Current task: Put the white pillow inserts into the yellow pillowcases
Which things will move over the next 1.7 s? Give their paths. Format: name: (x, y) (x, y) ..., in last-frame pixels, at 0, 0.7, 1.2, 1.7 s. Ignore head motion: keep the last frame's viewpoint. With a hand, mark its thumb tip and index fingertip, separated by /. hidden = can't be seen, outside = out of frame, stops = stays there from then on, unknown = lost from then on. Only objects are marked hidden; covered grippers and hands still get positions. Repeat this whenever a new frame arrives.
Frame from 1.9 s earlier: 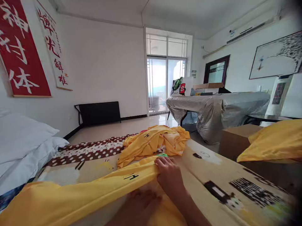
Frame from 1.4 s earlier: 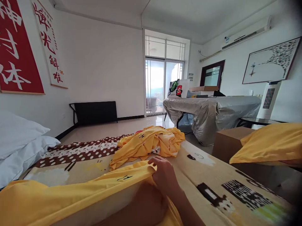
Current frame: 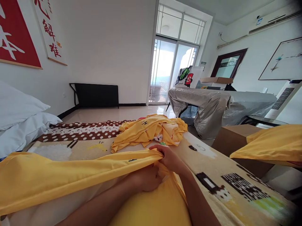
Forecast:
left hand: (160, 174)/(157, 174) (161, 171)/(162, 169) unknown
right hand: (157, 159)/(149, 150) (161, 157)/(155, 152) stops

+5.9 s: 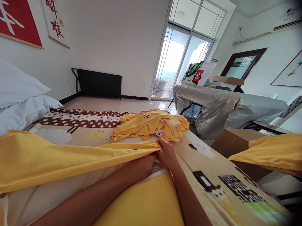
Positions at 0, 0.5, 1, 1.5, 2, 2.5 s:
white pillow insert: (75, 185) (80, 184) (79, 183) (77, 184) (82, 183) (80, 184)
left hand: (158, 160)/(164, 153) (158, 166)/(162, 166) (159, 163)/(165, 161) (158, 163)/(163, 164) (157, 157)/(164, 157) (157, 154)/(157, 148)
right hand: (161, 152)/(155, 147) (162, 152)/(157, 146) (162, 151)/(156, 145) (160, 152)/(157, 151) (162, 152)/(158, 153) (156, 151)/(155, 152)

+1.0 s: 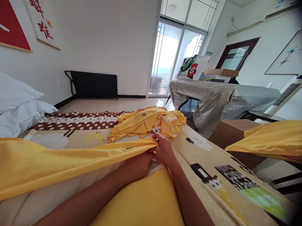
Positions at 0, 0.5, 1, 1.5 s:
left hand: (155, 160)/(161, 157) (154, 160)/(159, 161) (153, 154)/(159, 154) (153, 151)/(153, 145)
right hand: (157, 148)/(152, 142) (156, 149)/(154, 148) (157, 149)/(154, 150) (151, 148)/(150, 149)

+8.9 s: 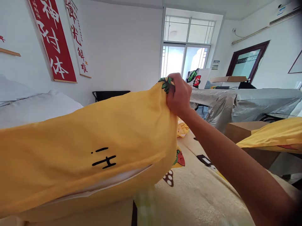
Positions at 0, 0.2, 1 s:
yellow pillowcase with "Hi" print: (94, 154) (98, 147) (101, 128)
white pillow insert: (101, 185) (100, 189) (97, 177)
right hand: (168, 82)/(164, 82) (166, 66)/(158, 64) (168, 146)/(166, 148)

